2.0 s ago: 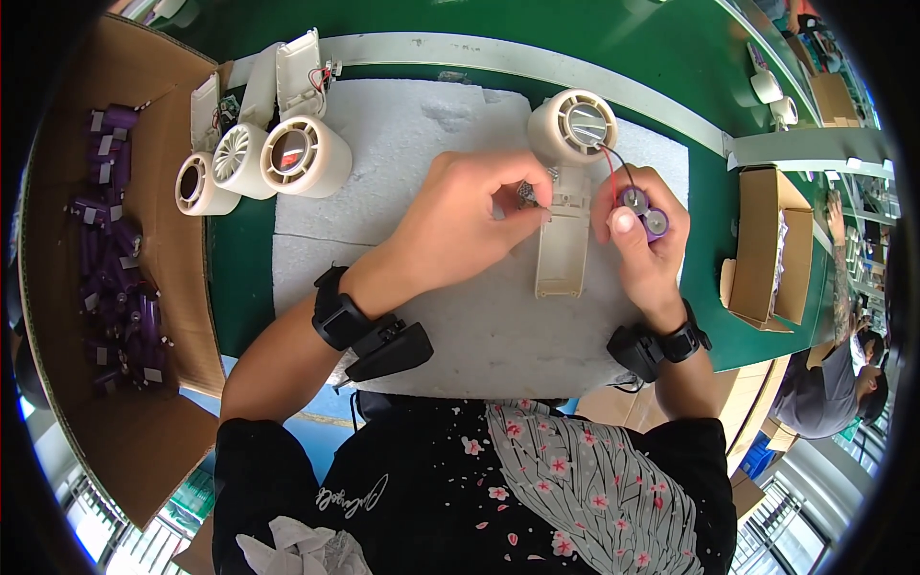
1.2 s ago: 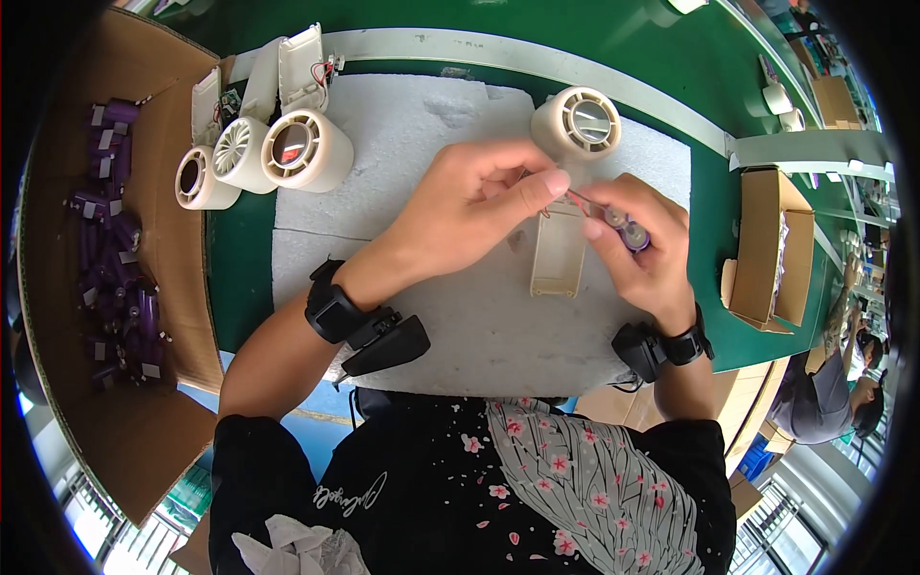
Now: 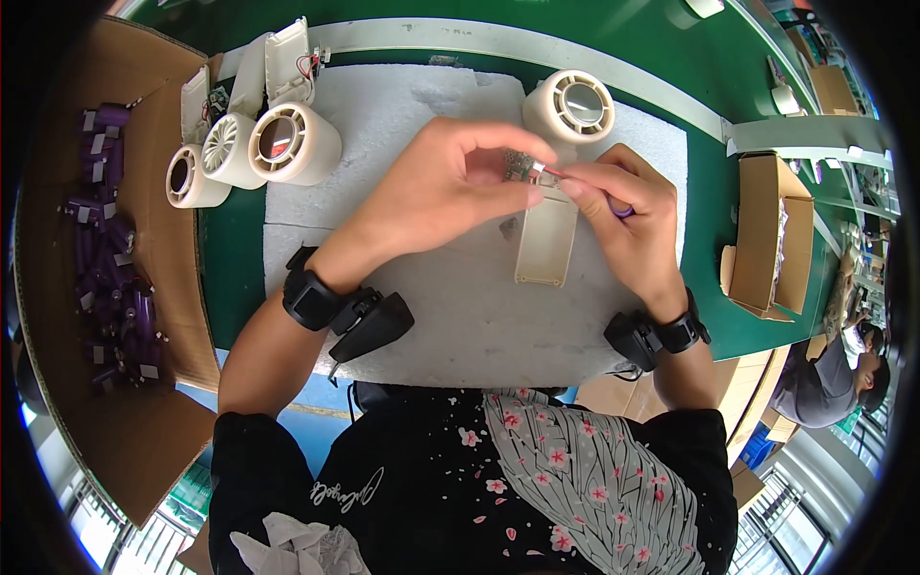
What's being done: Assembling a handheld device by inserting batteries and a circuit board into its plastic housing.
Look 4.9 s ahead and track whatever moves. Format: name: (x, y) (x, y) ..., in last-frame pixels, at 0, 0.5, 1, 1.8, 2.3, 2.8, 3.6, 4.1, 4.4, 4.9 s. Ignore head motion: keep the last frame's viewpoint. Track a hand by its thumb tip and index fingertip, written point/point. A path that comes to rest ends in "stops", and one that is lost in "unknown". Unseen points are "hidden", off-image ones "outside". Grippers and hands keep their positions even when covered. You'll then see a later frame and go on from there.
purple battery pack: (621, 206) (612, 213) (613, 215) (611, 220) (614, 224) (606, 206) (607, 200) stops
small green circuit board: (520, 165) (523, 160) (528, 159) (534, 159) (546, 175) (557, 175) (562, 174) stops
left hand: (535, 188)/(544, 168) (522, 191)/(542, 151) (523, 193)/(537, 153) (521, 189)/(539, 149) (520, 197)/(558, 158) (520, 191)/(559, 155) (530, 192)/(546, 163) (528, 193)/(549, 166) (522, 186)/(552, 166) (536, 198)/(557, 158)
right hand: (565, 185)/(562, 168) (555, 199)/(553, 184) (558, 198)/(555, 186) (555, 205)/(556, 194) (556, 211)/(560, 194) (553, 196)/(572, 162) (555, 192)/(576, 158) (558, 195)/(567, 149) (557, 195)/(566, 148) (558, 185)/(570, 155)

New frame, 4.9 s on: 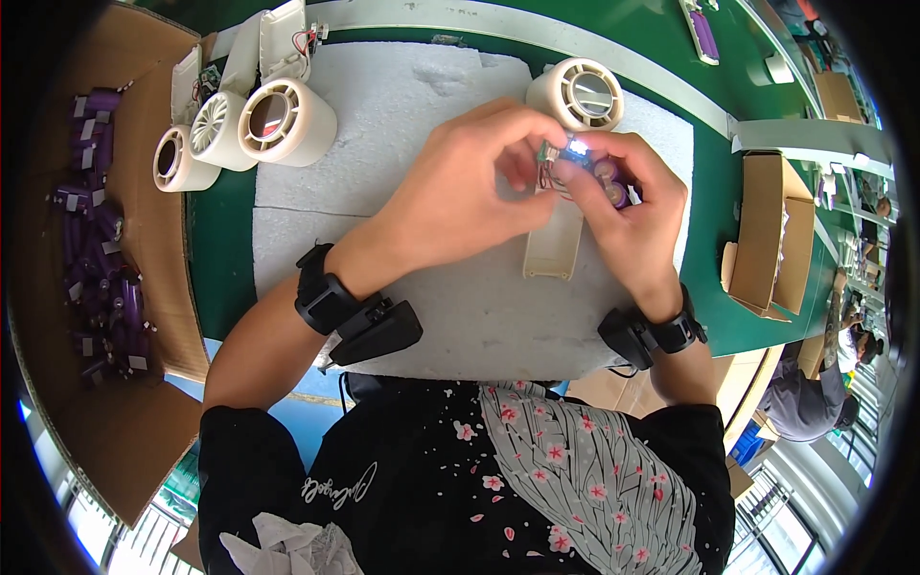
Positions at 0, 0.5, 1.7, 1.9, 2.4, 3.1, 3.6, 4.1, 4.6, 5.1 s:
white handheld fan housing: (565, 155) (561, 155) (558, 158) (558, 158) (560, 159) (534, 128) (534, 129) (536, 129) (532, 131) (534, 120)
purple battery pack: (614, 184) (618, 187) (617, 197) (616, 197) (615, 192) (601, 192) (589, 177) stops
small green circuit board: (566, 155) (571, 161) (551, 168) (551, 167) (547, 169) (531, 138) stops
left hand: (540, 185)/(564, 145) (530, 182)/(535, 152) (527, 190)/(548, 153) (526, 187)/(553, 159) (530, 185)/(575, 166) (507, 154)/(547, 129) stops
right hand: (563, 172)/(577, 142) (578, 169)/(590, 151) (569, 177)/(576, 156) (569, 177)/(577, 157) (566, 182)/(580, 154) (600, 202)/(581, 151) (609, 190)/(614, 172) (609, 198)/(611, 183) (611, 197)/(613, 180) (612, 195)/(616, 188)

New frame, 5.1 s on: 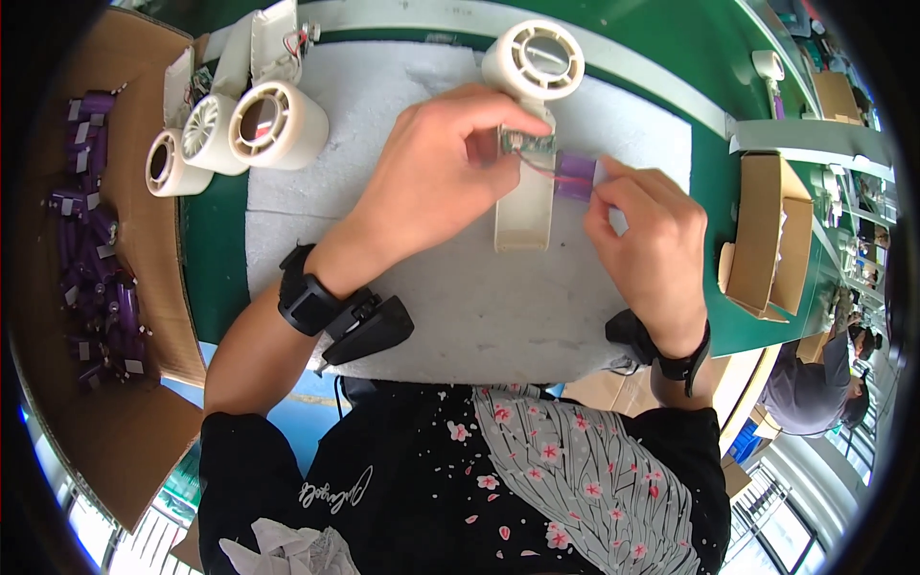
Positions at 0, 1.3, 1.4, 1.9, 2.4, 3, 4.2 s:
purple battery pack: (581, 177) (584, 186) (584, 186) (580, 211) (606, 229) (566, 228) (534, 216)
right hand: (608, 200)/(611, 193) (790, 160)/(779, 152) (746, 137)/(735, 129) (569, 231)/(554, 179) (621, 309)/(563, 148) (574, 298)/(548, 170) (544, 273)/(542, 209)

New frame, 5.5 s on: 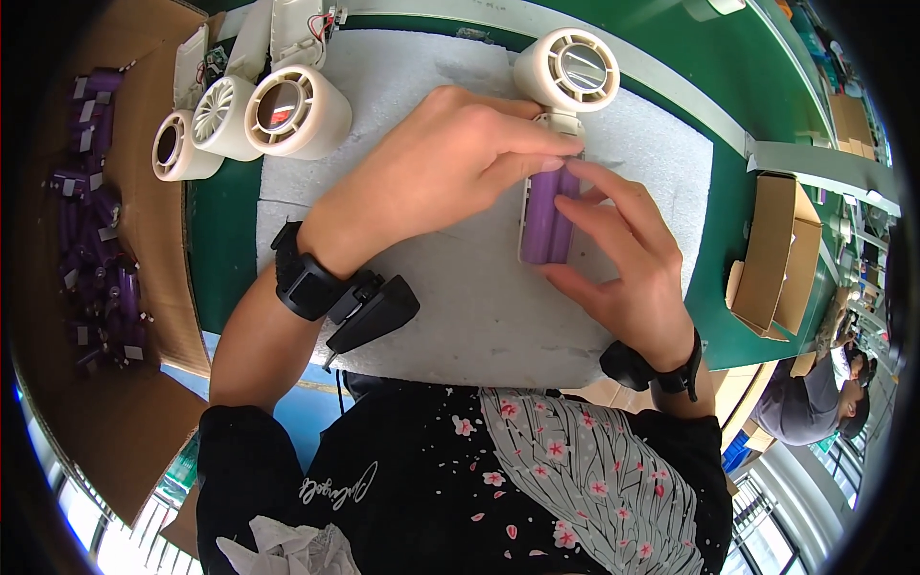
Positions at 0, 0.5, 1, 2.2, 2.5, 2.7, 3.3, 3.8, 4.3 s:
white handheld fan housing: (559, 132) (565, 130) (566, 126) outside stops
purple battery pack: (551, 214) (558, 213) (558, 204) (689, 5) stops
white handheld fan housing: hidden hidden hidden hidden hidden hidden outside (595, 34) (576, 173)
left hand: (545, 163)/(574, 142) (546, 167)/(573, 143) (543, 201)/(570, 144) (567, 158)/(587, 113) (581, 171)/(592, 140) (216, 48)/(216, 20) (161, 137)/(134, 139) (128, 147)/(117, 137) (721, 242)/(798, 124)
right hand: (563, 268)/(561, 211) (565, 257)/(595, 234) (563, 250)/(579, 203) (645, 89)/(669, 43) (575, 27)/outside outside outside (603, 46)/(598, 11) (732, 184)/(673, 131)

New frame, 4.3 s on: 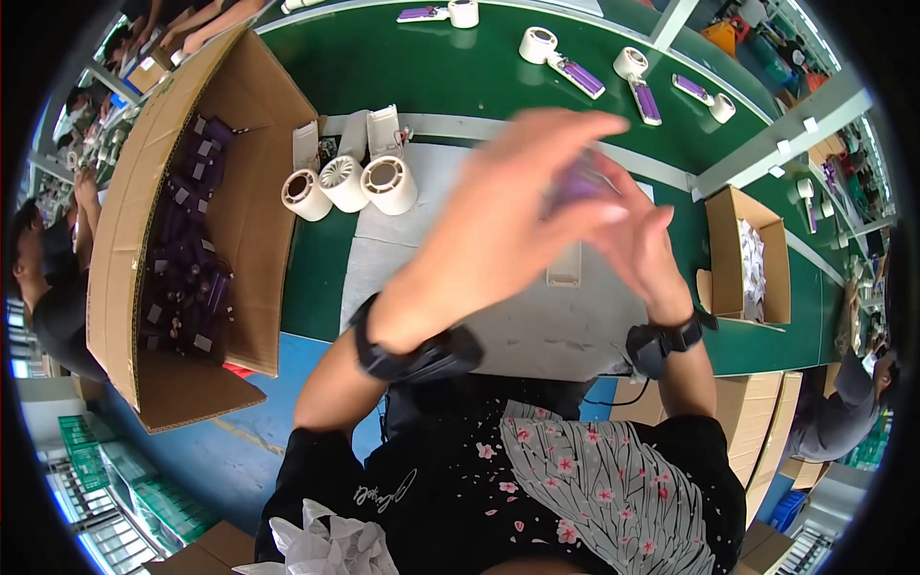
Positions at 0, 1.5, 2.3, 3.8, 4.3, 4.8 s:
purple battery pack: (578, 187) (582, 261) (618, 227) (594, 249) (595, 261) (596, 260)
left hand: (582, 186)/(589, 123) (548, 249)/(547, 229) (537, 247)/(543, 236) (550, 224)/(548, 223) (539, 244)/(553, 218) (535, 242)/(549, 212)
right hand: (620, 180)/(590, 172) (556, 254)/(578, 242) (578, 236)/(588, 214) (562, 238)/(561, 227) (563, 248)/(561, 237) (563, 248)/(561, 238)

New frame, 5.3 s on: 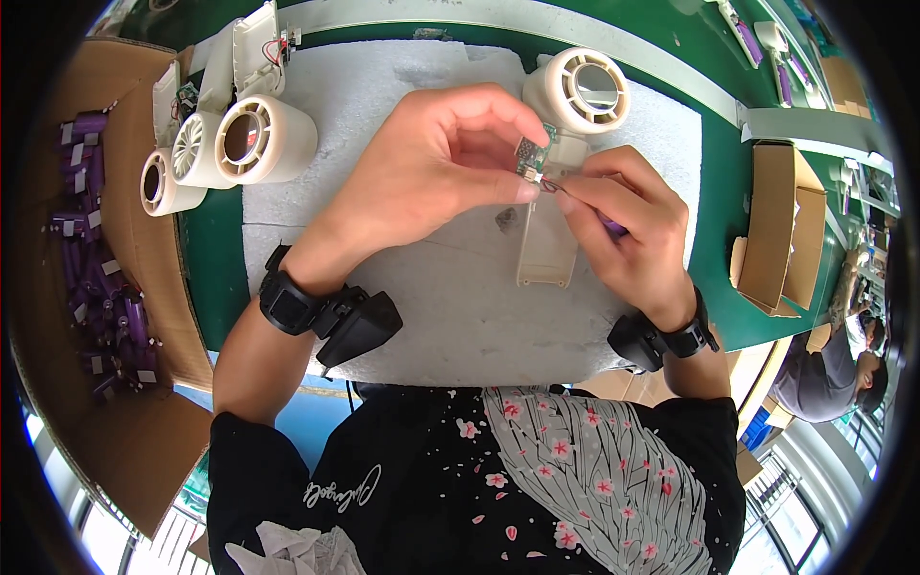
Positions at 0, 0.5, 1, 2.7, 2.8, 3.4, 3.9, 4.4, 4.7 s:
purple battery pack: (614, 226) (619, 223) (585, 249) stops
small green circuit board: (536, 152) (554, 158) (571, 172) (572, 164) (571, 164) (565, 174) (569, 169) stops
left hand: (528, 195)/(546, 149) (517, 184)/(568, 136) (528, 190)/(571, 145) (539, 197)/(569, 141) (538, 197)/(569, 141) (537, 199)/(576, 147) (539, 195)/(567, 144) stops
right hand: (566, 201)/(565, 188) (576, 201)/(576, 178) (569, 194)/(584, 143) (574, 181)/(584, 151) (575, 183)/(584, 153) (579, 189)/(580, 166) (581, 182)/(583, 154) stops

